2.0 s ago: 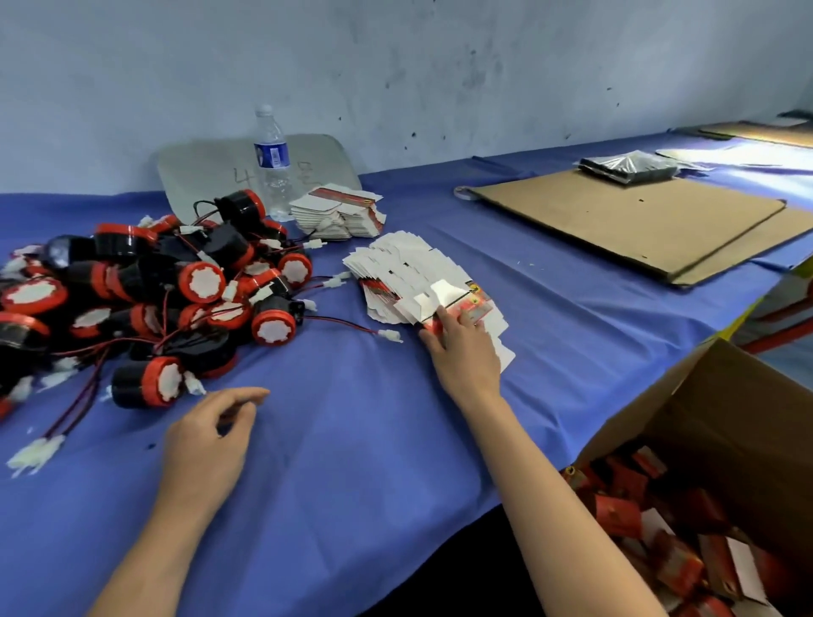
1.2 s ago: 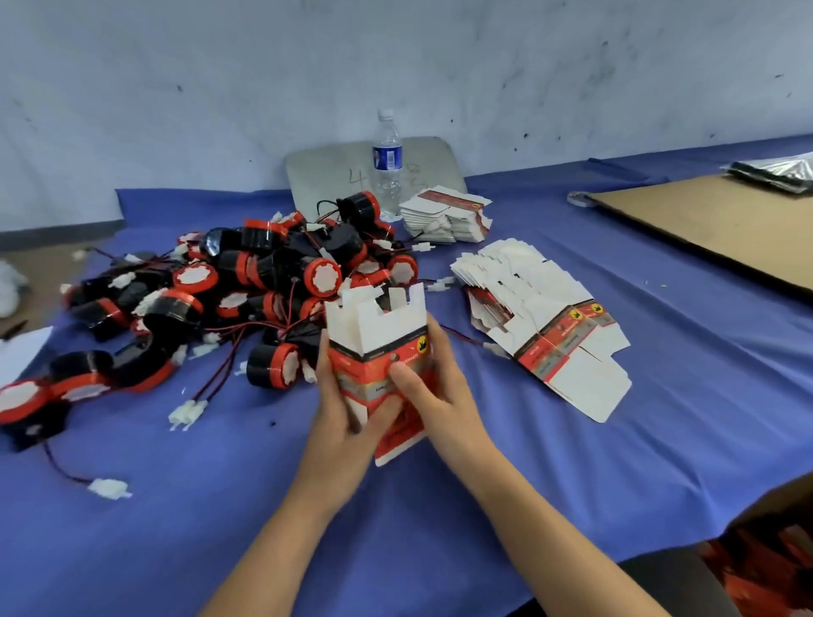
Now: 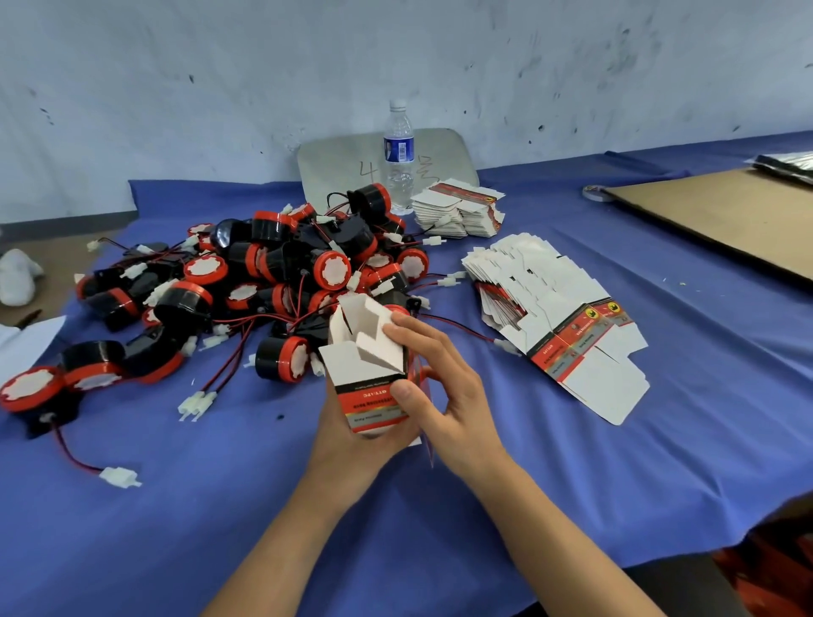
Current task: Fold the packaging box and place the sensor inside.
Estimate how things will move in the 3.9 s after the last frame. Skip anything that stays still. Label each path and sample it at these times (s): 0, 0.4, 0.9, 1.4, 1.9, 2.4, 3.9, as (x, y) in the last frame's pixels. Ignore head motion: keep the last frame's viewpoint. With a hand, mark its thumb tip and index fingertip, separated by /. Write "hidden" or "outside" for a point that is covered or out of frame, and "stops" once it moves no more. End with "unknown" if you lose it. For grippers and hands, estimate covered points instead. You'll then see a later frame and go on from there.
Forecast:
red and white packaging box: (371, 375) (396, 384) (371, 396) (380, 393) (384, 391) (384, 382) (379, 385)
left hand: (426, 411)/(386, 350) (413, 392)/(364, 322) (372, 393)/(369, 357) (370, 379)/(370, 319) (362, 370)/(371, 313) (365, 355)/(373, 310) (391, 377)/(361, 314)
right hand: (394, 371)/(388, 328) (404, 371)/(407, 365) (364, 411)/(386, 346) (384, 380)/(384, 354) (381, 385)/(370, 385) (386, 377)/(375, 378) (381, 380)/(393, 312)

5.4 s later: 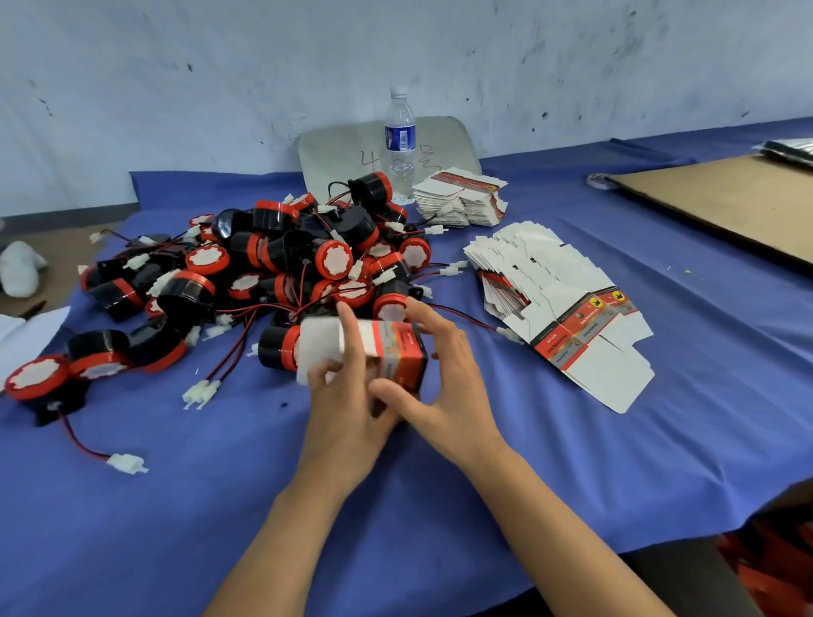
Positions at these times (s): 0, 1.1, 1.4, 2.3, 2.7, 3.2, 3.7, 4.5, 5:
red and white packaging box: (375, 352) (431, 356) (431, 350) (414, 349) (407, 339) (408, 344) (412, 344) stops
red and black wired sensor: (278, 347) (345, 360) (392, 354) (422, 342) (399, 356) (396, 355) (395, 354) (397, 353) (403, 351)
left hand: (412, 392)/(343, 309) (384, 365)/(334, 361) (421, 378)/(373, 317) (426, 401)/(364, 308) (393, 385)/(418, 353) (393, 378)/(409, 358) (393, 377)/(411, 358) (393, 379)/(412, 355) (387, 385)/(412, 355)
right hand: (378, 372)/(401, 303) (442, 338)/(468, 289) (447, 346)/(456, 304) (408, 354)/(421, 337) (412, 374)/(405, 333) (429, 329)/(471, 283) (448, 283)/(443, 263) (416, 350)/(432, 358) (412, 357)/(435, 351)

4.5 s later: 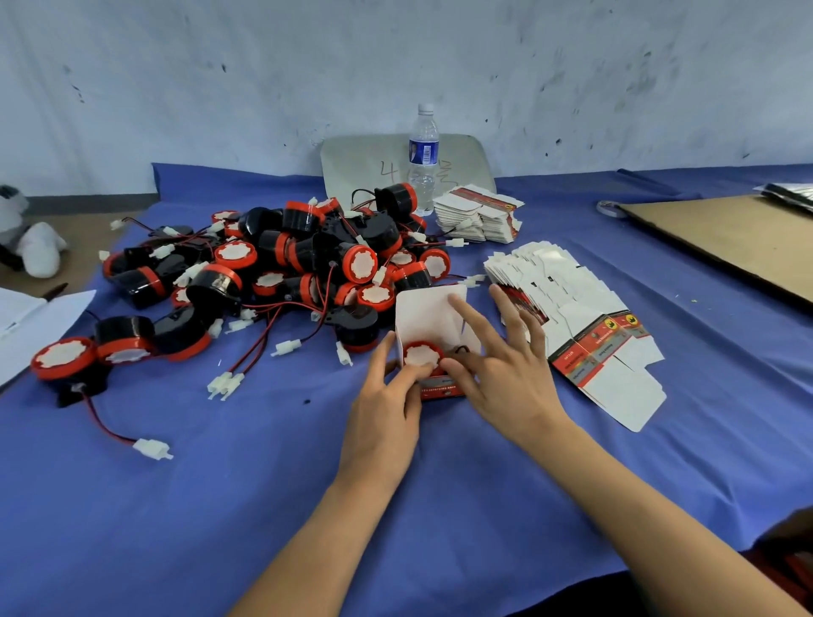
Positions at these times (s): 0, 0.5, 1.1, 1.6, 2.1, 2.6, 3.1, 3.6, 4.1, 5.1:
red and white packaging box: (433, 346) (438, 347) (443, 348) (441, 349) (468, 366) (469, 384) (460, 388) (461, 387) (462, 389) (464, 395)
left hand: (417, 384)/(436, 361) (410, 389)/(436, 361) (446, 402)/(467, 352) (460, 407)/(463, 361) (466, 400)/(476, 377) (457, 393)/(466, 379) (435, 377)/(435, 357) (433, 374)/(443, 364) (430, 379)/(441, 370) (458, 406)/(458, 351)
right hand: (442, 357)/(453, 366) (437, 363)/(454, 359) (459, 376)/(458, 364) (472, 358)/(464, 346) (494, 325)/(510, 329) (469, 363)/(459, 342) (472, 377)/(458, 356) (462, 392)/(455, 368) (461, 397)/(456, 378) (463, 420)/(469, 371)

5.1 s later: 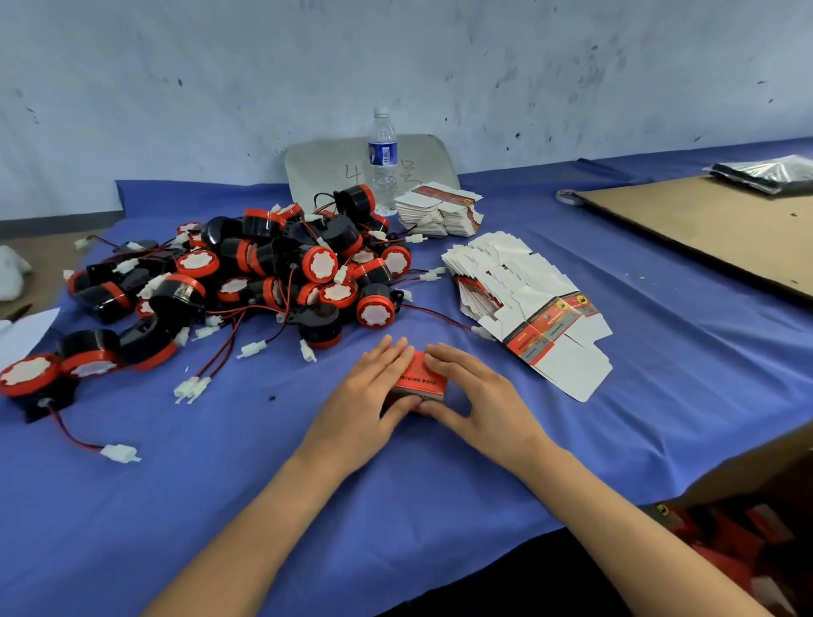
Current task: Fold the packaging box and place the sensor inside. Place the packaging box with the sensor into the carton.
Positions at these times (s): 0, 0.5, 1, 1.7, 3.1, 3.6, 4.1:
red and white packaging box: (420, 379) (430, 380) (812, 382) hidden hidden hidden hidden
red and white packaging box: (550, 329) (550, 329) (550, 329) (594, 276) (373, 339) (374, 338) (377, 363)
left hand: (415, 390)/(412, 339) (418, 392)/(419, 354) (380, 370)/(410, 349) (370, 361)/(386, 334) (369, 351)/(307, 298) (373, 351)/(300, 291) (411, 385)/(376, 320)
right hand: (419, 403)/(424, 357) (421, 403)/(431, 357) (716, 357)/(804, 346) (622, 317)/(621, 299) (405, 337)/(418, 296) (397, 333)/(411, 301) (370, 355)/(370, 311)

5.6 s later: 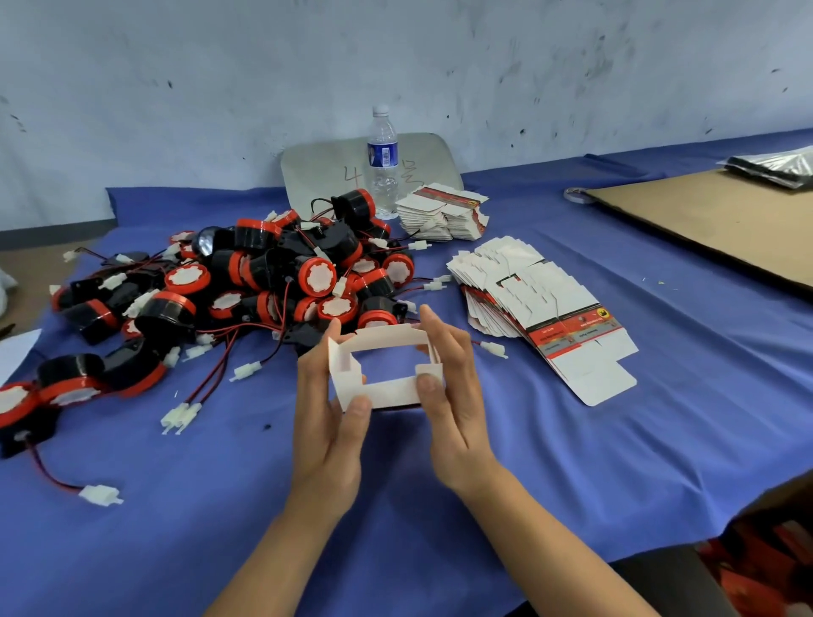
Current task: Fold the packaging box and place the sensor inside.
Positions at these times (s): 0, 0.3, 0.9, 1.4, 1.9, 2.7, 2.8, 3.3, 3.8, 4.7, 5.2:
red and white packaging box: (386, 369) (368, 377) (360, 391) (384, 390) (367, 395) (400, 356) (392, 357) (360, 385) (368, 386) (388, 383) (369, 382)
left hand: (359, 384)/(341, 322) (345, 384)/(338, 333) (329, 376)/(340, 330) (379, 382)/(363, 338) (364, 379)/(334, 317) (388, 392)/(365, 331) (401, 400)/(375, 329) (383, 384)/(373, 356) (363, 390)/(371, 346) (382, 379)/(362, 324) (356, 373)/(342, 321)
right hand: (429, 356)/(421, 302) (405, 372)/(412, 313) (383, 389)/(388, 363) (409, 364)/(405, 313) (389, 374)/(368, 352) (388, 374)/(417, 305) (385, 379)/(414, 304) (387, 385)/(378, 332) (365, 406)/(378, 330) (391, 382)/(394, 324) (386, 383)/(392, 315)

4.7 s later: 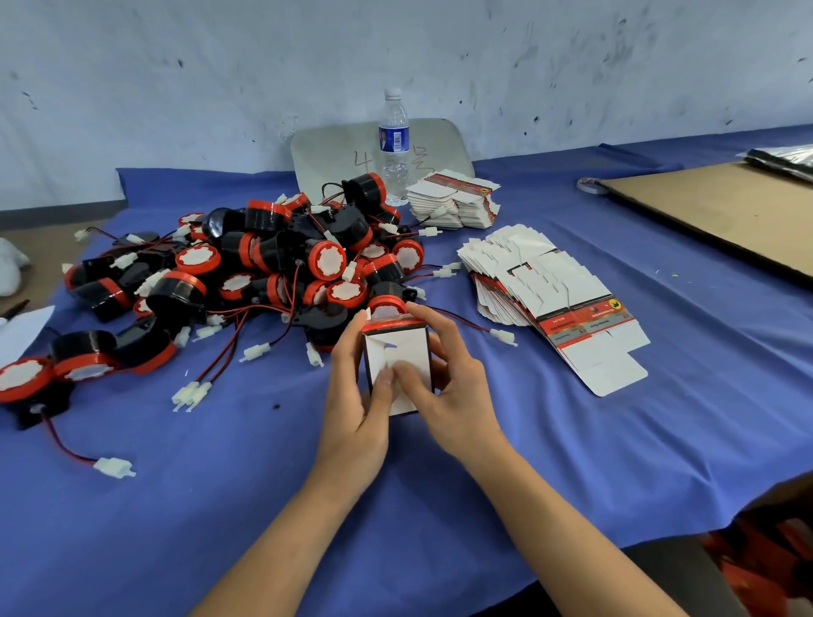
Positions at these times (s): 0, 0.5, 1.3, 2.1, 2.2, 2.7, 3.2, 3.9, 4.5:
red and white packaging box: (398, 366) (379, 365) (401, 343) (420, 375) (419, 374) (409, 371) (394, 375) (392, 370) (407, 365)
red and black wired sensor: (387, 302) (387, 302) (387, 302) (399, 304) (422, 275) (408, 348) (385, 344) (389, 350) (395, 363)
left hand: (393, 362)/(374, 306) (366, 355)/(354, 304) (409, 385)/(364, 309) (405, 423)/(396, 363) (406, 421)/(395, 362) (421, 410)/(393, 330) (422, 413)/(385, 340) (418, 411)/(379, 325) (411, 408)/(396, 354)
right hand: (400, 365)/(405, 308) (396, 366)/(403, 298) (421, 376)/(393, 308) (430, 300)/(426, 299) (458, 280)/(453, 272) (454, 323)/(435, 322) (419, 341)/(424, 355) (390, 372)/(398, 327) (485, 310)/(492, 294)

